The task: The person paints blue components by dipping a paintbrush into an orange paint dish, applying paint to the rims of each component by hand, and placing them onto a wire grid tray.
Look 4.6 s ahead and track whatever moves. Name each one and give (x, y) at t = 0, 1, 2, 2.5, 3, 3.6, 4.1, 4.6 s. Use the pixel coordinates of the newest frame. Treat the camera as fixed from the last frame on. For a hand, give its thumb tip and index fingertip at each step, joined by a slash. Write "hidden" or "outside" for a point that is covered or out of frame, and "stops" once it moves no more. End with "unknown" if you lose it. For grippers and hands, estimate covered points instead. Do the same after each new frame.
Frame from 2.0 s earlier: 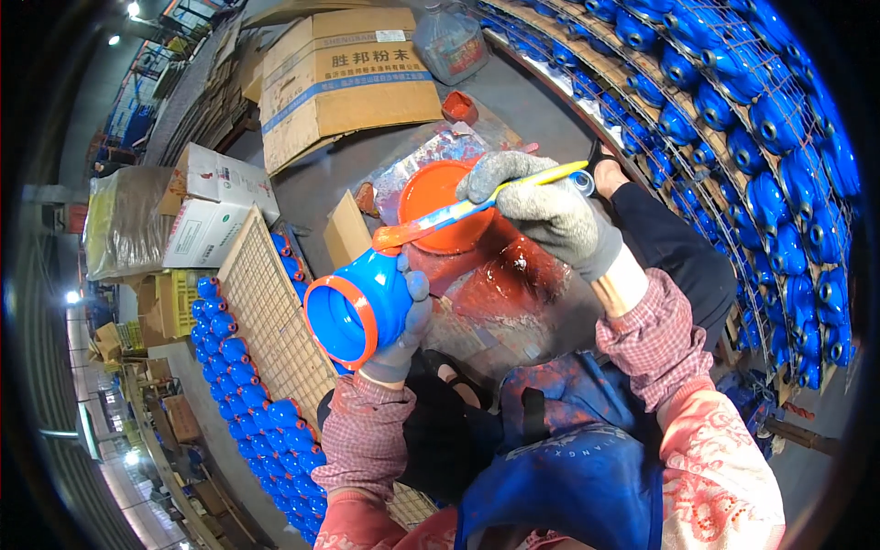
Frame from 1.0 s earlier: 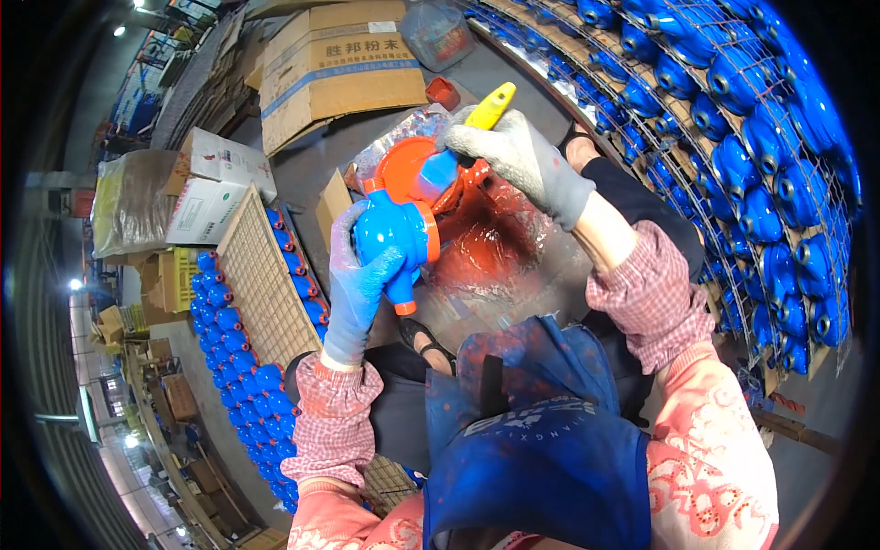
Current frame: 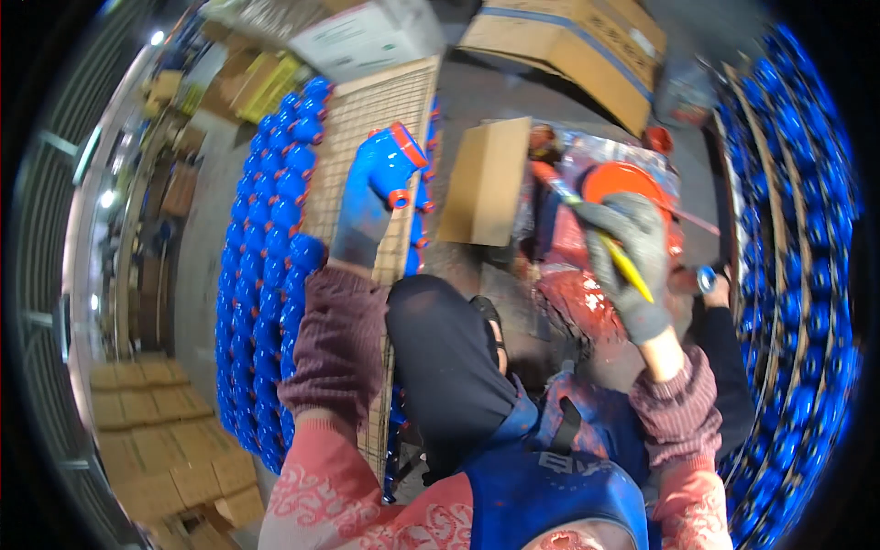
yellow-handled paintbrush: (594, 228) hidden (738, 290) (670, 232) (685, 234) (711, 231) (710, 257) (695, 268)
blue component: (389, 162) hidden (307, 225) stops
blue component: hidden hidden (643, 279) (579, 172) (599, 186) (625, 273) (606, 233) (586, 224)
left hand: (370, 153)/(376, 141) (315, 197)/(311, 195) (641, 315)/(655, 240) (558, 149)/(603, 154) (603, 213)/(606, 188) (596, 290)/(640, 255) (616, 262)/(610, 216) (566, 196)/(603, 232)

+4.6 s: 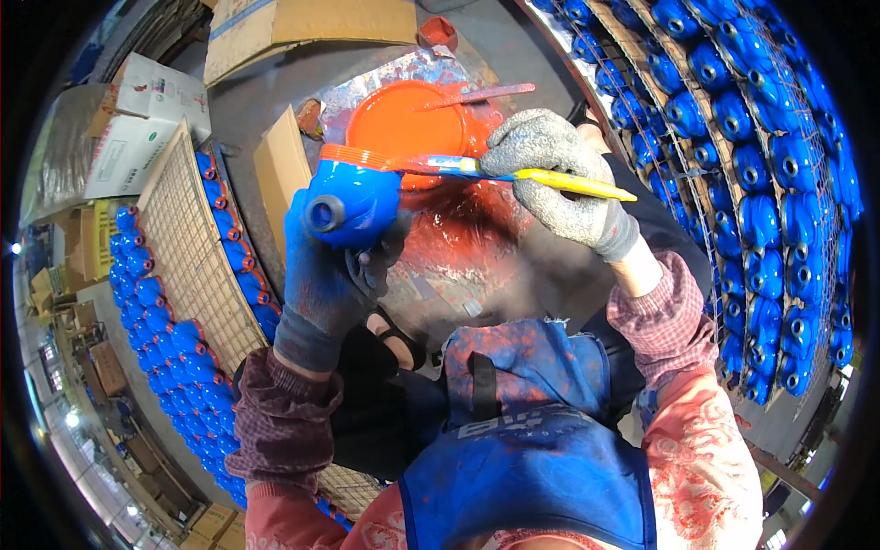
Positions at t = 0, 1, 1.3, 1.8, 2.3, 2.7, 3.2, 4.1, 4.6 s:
yellow-handled paintbrush: (502, 172) (446, 130) (491, 145) (515, 151) (519, 98) (447, 147) (491, 148) (517, 145) (567, 224)
blue component: (352, 199) (385, 224) (387, 233) (365, 298) (379, 230) (422, 252) (393, 243) (326, 289) (396, 269)
left hand: (308, 191)/(381, 190) (404, 247)/(386, 193) (376, 229)/(387, 194) (277, 248)/(415, 230) (300, 203)/(361, 177) (433, 265)/(423, 221) (381, 218)/(393, 199) (285, 229)/(382, 224) (429, 269)/(418, 205)
right hand: (515, 191)/(494, 166) (434, 145)/(436, 135) (497, 152)/(480, 139) (555, 166)/(525, 144) (521, 94)/(502, 86) (440, 161)/(439, 164) (487, 156)/(471, 144) (566, 158)/(523, 122) (577, 248)/(561, 212)

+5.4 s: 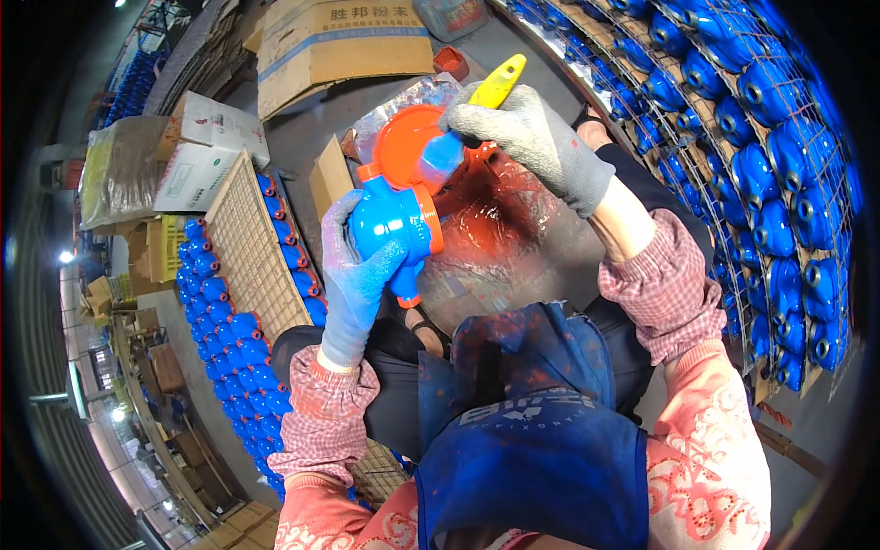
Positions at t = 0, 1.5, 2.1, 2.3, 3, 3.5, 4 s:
yellow-handled paintbrush: (467, 121) (459, 204) (510, 254) (475, 269) (486, 228) (470, 250) (426, 209)
blue component: (392, 231) (369, 236) (358, 207) (358, 211) (343, 219) (348, 218) (306, 213)
left hand: (400, 245)/(361, 198) (318, 219)/(367, 198) (360, 199)/(322, 182) (376, 198)/(332, 181) (349, 209)/(316, 192) (367, 208)/(321, 192) (264, 205)/(295, 176)
right hand: (459, 119)/(455, 127) (462, 226)/(445, 201) (514, 252)/(499, 229) (470, 274)/(457, 252) (498, 212)/(480, 213) (469, 243)/(458, 228) (449, 180)/(425, 180)

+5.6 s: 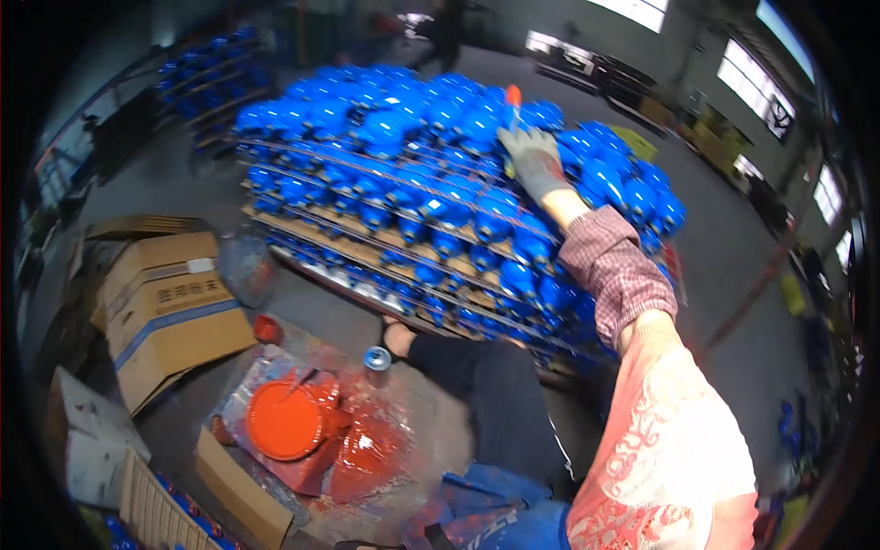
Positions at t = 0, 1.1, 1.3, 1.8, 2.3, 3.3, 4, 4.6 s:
yellow-handled paintbrush: (513, 131) (351, 386) (338, 384) (324, 390) (324, 373) (326, 405) (334, 439) (335, 411)
blue component: (523, 148) (287, 481) (260, 476) (215, 475) (298, 470) (303, 469) (284, 474) (263, 473)
left hand: (172, 543)/(158, 534) (236, 485)/(256, 456) (225, 472)/(237, 455) (226, 478)/(211, 466) (318, 487)/(272, 462) (329, 487)/(283, 458) (266, 482)/(277, 464) (278, 480)/(267, 463)
right hand: (515, 156)/(502, 136) (351, 375)/(346, 382) (335, 383)/(337, 387) (318, 390)/(324, 386) (321, 365)/(325, 377) (321, 407)/(317, 406) (342, 447)/(322, 440) (342, 412)/(326, 404)

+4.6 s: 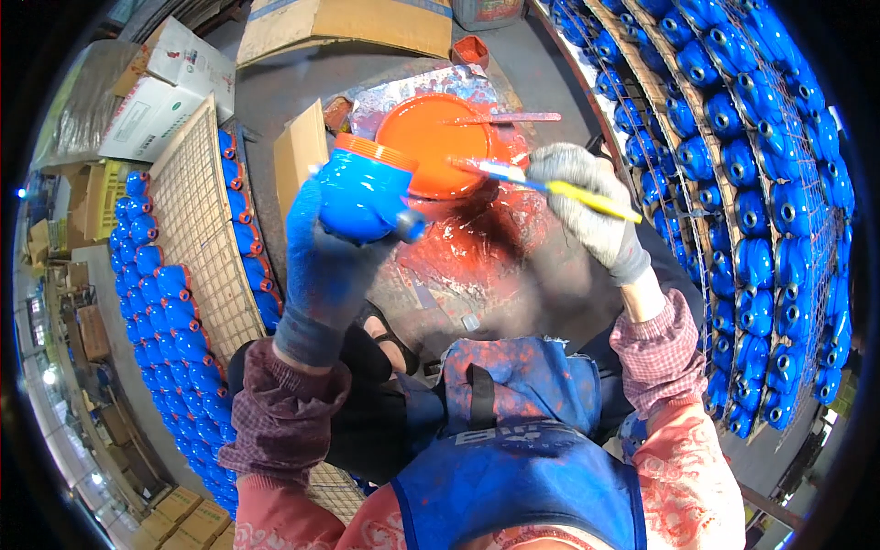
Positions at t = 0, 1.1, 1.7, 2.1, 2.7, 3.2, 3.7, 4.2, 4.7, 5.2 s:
yellow-handled paintbrush: (539, 186) (492, 168) (538, 190) (546, 172) (595, 171) (563, 133) (466, 167) (513, 180) (490, 178) (560, 170)
blue component: (366, 190) (411, 240) (410, 249) (374, 248) (387, 276) (411, 240) (430, 254) (417, 252) (326, 235) (348, 257)
left hand: (385, 215)/(378, 178) (403, 266)/(407, 210) (392, 218)/(417, 216) (334, 205)/(421, 199) (330, 208)/(438, 226) (415, 242)/(420, 203) (441, 271)/(437, 227) (400, 224)/(413, 210) (327, 202)/(381, 185) (372, 227)/(420, 228)
right hand: (548, 195)/(537, 168) (483, 177)/(479, 162) (539, 196)/(532, 171) (569, 185)/(557, 161) (621, 188)/(594, 155) (573, 123)/(555, 114) (455, 182)/(459, 178) (515, 183)/(506, 172) (526, 196)/(511, 171) (596, 182)/(559, 157)

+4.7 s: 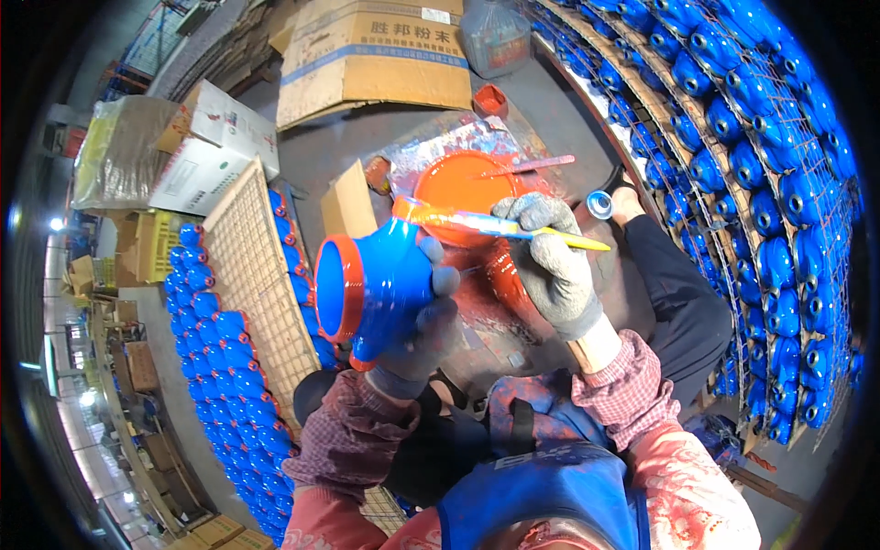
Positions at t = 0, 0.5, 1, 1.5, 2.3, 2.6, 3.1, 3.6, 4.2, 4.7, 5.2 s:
yellow-handled paintbrush: (509, 230) (560, 218) (565, 264) (588, 213) (378, 300) (369, 253) (549, 219) hidden hidden (780, 268) (742, 259)
blue component: (378, 286) (397, 303) (458, 292) (450, 288) (308, 269) (254, 250) hidden hidden hidden hidden hidden
left hand: (377, 259)/(420, 243) (415, 278)/(453, 277) (488, 289)/(496, 265) (423, 283)/(425, 247) (280, 267)/(303, 242) (242, 244)/(243, 232) (217, 292)/(217, 295) (240, 203)/(245, 191) (515, 89)/(510, 67) (743, 219)/(752, 241) (655, 214)/(682, 234)
right hand: (540, 241)/(526, 221) (590, 223)/(560, 206) (567, 293)/(551, 268) (582, 219)/(569, 206) (384, 306)/(363, 292) (376, 262)/(356, 243) (503, 220)/(507, 188) unknown

